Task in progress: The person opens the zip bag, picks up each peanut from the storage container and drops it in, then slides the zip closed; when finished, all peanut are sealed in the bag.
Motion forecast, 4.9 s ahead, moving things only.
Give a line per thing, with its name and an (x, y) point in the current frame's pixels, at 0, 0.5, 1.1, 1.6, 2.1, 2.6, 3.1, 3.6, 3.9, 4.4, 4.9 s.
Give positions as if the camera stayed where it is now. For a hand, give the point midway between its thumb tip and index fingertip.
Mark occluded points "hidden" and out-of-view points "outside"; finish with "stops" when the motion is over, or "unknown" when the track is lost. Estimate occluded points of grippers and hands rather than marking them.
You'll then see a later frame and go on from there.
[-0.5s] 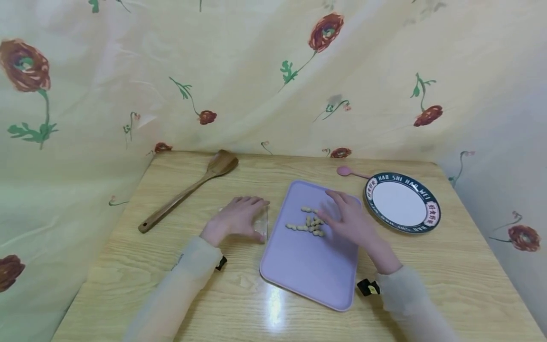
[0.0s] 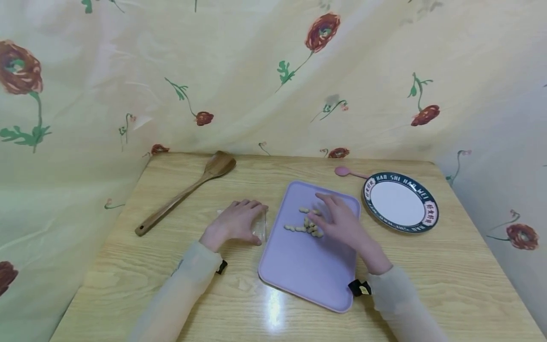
clear plastic zip bag: (255, 225) (255, 225) (255, 225) (252, 221) (252, 221) (262, 214) (270, 213) (276, 214) (278, 215) (280, 212) (279, 208)
left hand: (274, 224) (273, 225) (270, 227) (270, 226) (269, 227) (281, 220) (288, 222) (291, 224) (292, 225) (290, 217) (287, 215)

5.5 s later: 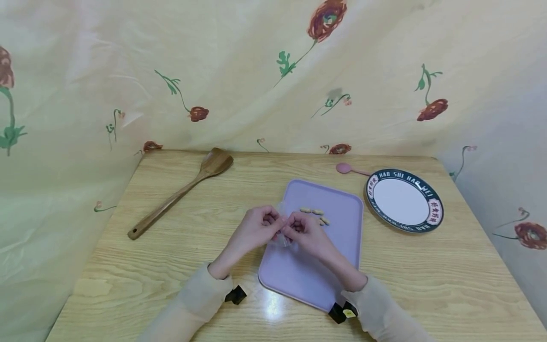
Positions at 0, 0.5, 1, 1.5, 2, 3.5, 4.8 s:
left hand: (293, 222) (290, 224) (287, 225) (287, 228) (285, 224) (270, 226) (289, 221)

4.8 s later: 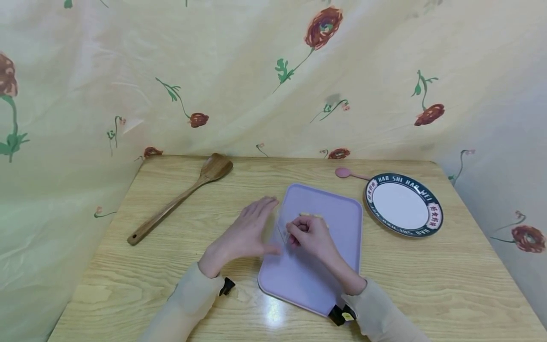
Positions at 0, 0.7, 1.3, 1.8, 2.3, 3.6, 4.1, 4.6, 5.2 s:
clear plastic zip bag: (279, 235) (275, 234) (272, 230) (270, 230) stops
peanut in shell: (325, 225) (325, 225) (325, 225) (325, 225) (325, 225) (325, 225) (325, 225) (327, 221) (307, 212)
left hand: (288, 226) (289, 228) (286, 226) (284, 228) stops
right hand: (297, 230) (292, 233) (293, 232) (293, 235) (306, 223) (336, 226) (336, 227) (338, 224) (319, 216)

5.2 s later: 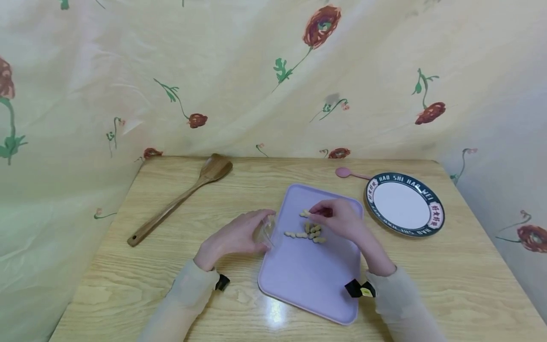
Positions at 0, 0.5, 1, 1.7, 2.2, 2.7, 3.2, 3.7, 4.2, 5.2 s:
peanut in shell: (307, 213) (283, 225) (279, 228) (269, 230) hidden hidden hidden hidden hidden hidden
peanut in shell: (317, 217) (317, 217) (317, 217) (317, 217) (317, 217) (317, 217) (317, 217) (316, 216) (319, 214) (289, 219)
right hand: (319, 216) (295, 228) (291, 231) (291, 231) (296, 226) (322, 206) (327, 215) (327, 216) (329, 215) (299, 220)

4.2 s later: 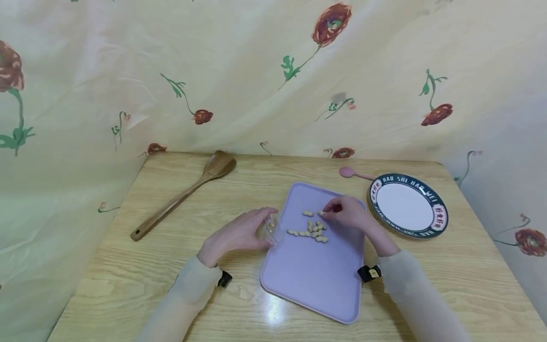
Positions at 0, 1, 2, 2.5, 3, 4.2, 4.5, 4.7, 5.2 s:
peanut in shell: (322, 214) (293, 218) (279, 227) hidden hidden hidden hidden hidden hidden
right hand: (332, 215) (303, 219) (292, 231) (295, 227) (302, 221) (319, 214) stops

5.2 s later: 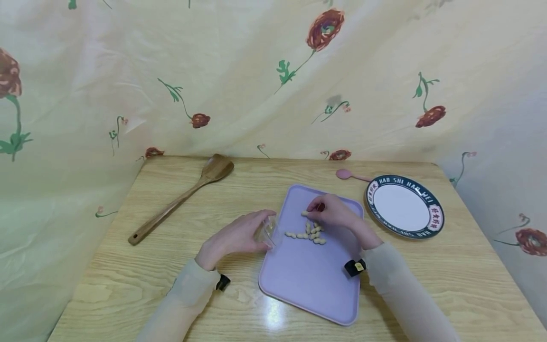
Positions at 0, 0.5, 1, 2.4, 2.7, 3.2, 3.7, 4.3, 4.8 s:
peanut in shell: (306, 214) (304, 212) (291, 216) (270, 229) hidden hidden hidden hidden hidden
right hand: (317, 215) (314, 213) (301, 218) (282, 237) (283, 235) (300, 226) (325, 230) (330, 243) (331, 244)

